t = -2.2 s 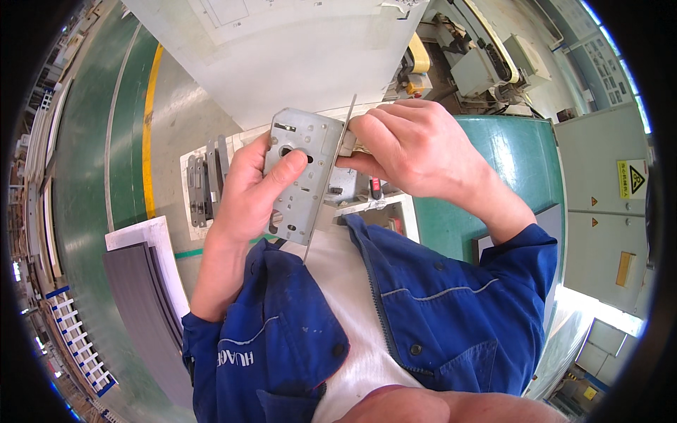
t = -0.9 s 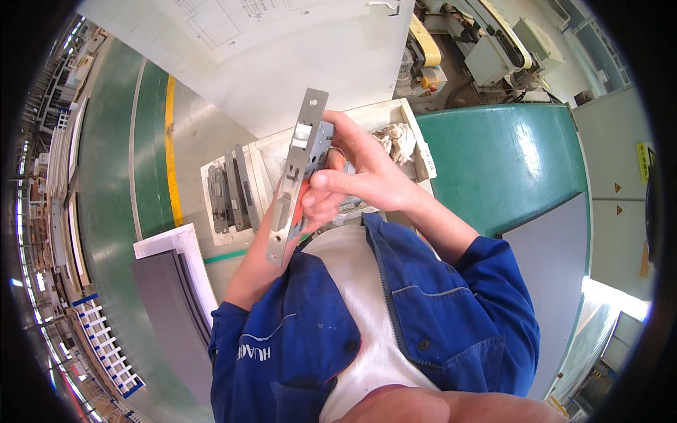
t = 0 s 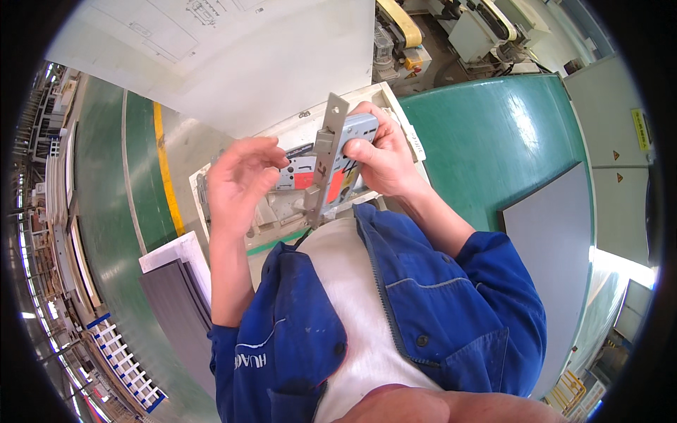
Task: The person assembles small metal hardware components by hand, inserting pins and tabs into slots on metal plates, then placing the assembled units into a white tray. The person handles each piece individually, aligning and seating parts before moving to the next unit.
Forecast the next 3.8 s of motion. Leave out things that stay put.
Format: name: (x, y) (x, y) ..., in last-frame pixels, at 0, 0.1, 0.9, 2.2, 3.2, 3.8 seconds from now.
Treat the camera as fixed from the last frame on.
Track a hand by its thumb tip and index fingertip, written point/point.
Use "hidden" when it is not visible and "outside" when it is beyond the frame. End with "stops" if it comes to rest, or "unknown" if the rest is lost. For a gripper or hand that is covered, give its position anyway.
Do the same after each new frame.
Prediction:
gray mortise lock with red label: (341, 159) (341, 159) (345, 171) (352, 160) (346, 179) (334, 173)
left hand: (280, 166)/(283, 138) (291, 174)/(282, 136) (320, 159)/(310, 135) (318, 163)/(311, 151) (312, 172)/(312, 167) (281, 173)/(297, 156)
right hand: (344, 149)/(344, 131) (346, 143)/(343, 130) (340, 130)/(322, 131) (346, 144)/(340, 134) (332, 176)/(328, 155) (324, 174)/(330, 151)

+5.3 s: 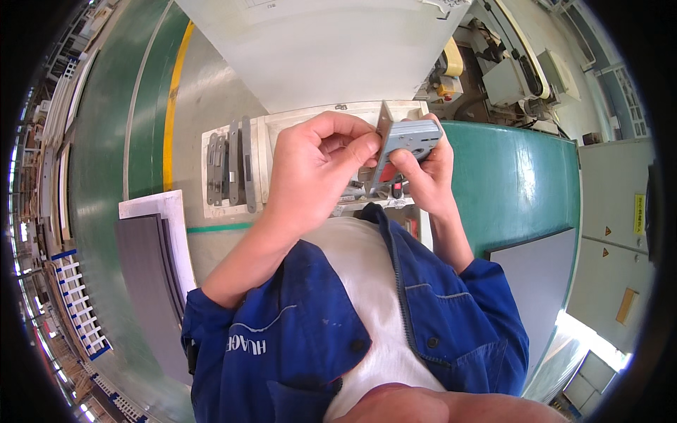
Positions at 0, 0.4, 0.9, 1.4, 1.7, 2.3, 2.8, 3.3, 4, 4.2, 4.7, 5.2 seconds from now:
gray mortise lock with red label: (402, 148) (409, 150) (383, 143) (377, 145) (381, 144) (379, 149) (383, 161) (380, 165) (336, 165) (319, 167) (310, 161) (309, 155)
plain silver mortise lock: (215, 169) (215, 169) (215, 169) (215, 169) (215, 169) (215, 169) (215, 169) (215, 169) (219, 167) (222, 169) (195, 152) (198, 161)
left hand: (375, 139)/(373, 136) (379, 147)/(380, 147) (342, 121)/(343, 120) (333, 119)/(338, 123) (336, 124)/(340, 124) (344, 126)/(345, 126) (348, 147)/(350, 151) (328, 159)/(329, 158) (217, 148)/(211, 150) (218, 146)/(215, 149) (176, 147)/(178, 146) (167, 156)/(174, 157)
right hand: (389, 152)/(400, 134) (393, 157)/(407, 142) (371, 137)/(384, 121) (368, 140)/(377, 124) (372, 139)/(375, 120) (373, 143)/(375, 122) (374, 156)/(375, 139) (369, 154)/(369, 140) (345, 162)/(339, 147) (325, 164)/(319, 152) (313, 156)/(310, 148) (310, 152)/(311, 144)

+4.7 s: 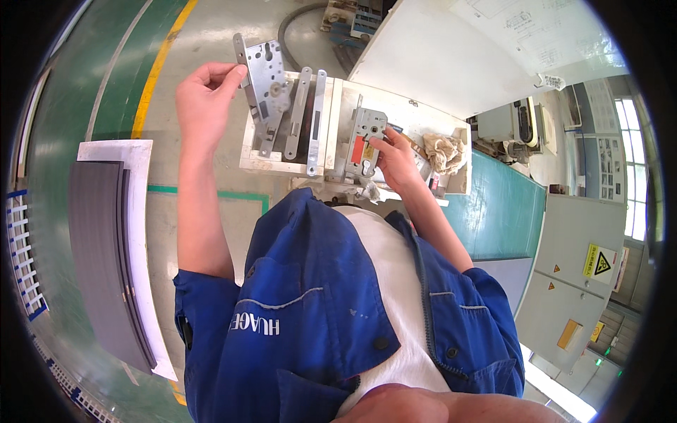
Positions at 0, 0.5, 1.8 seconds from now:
gray mortise lock with red label: (365, 142) (360, 136) (379, 156)
plain silver mortise lock: (266, 85) (286, 95) (254, 106)
left hand: (243, 69)/(240, 70) (238, 73)/(249, 77) (255, 77)/(246, 79)
right hand: (373, 139)/(366, 130) (364, 133)/(362, 126) (394, 150)/(394, 143)

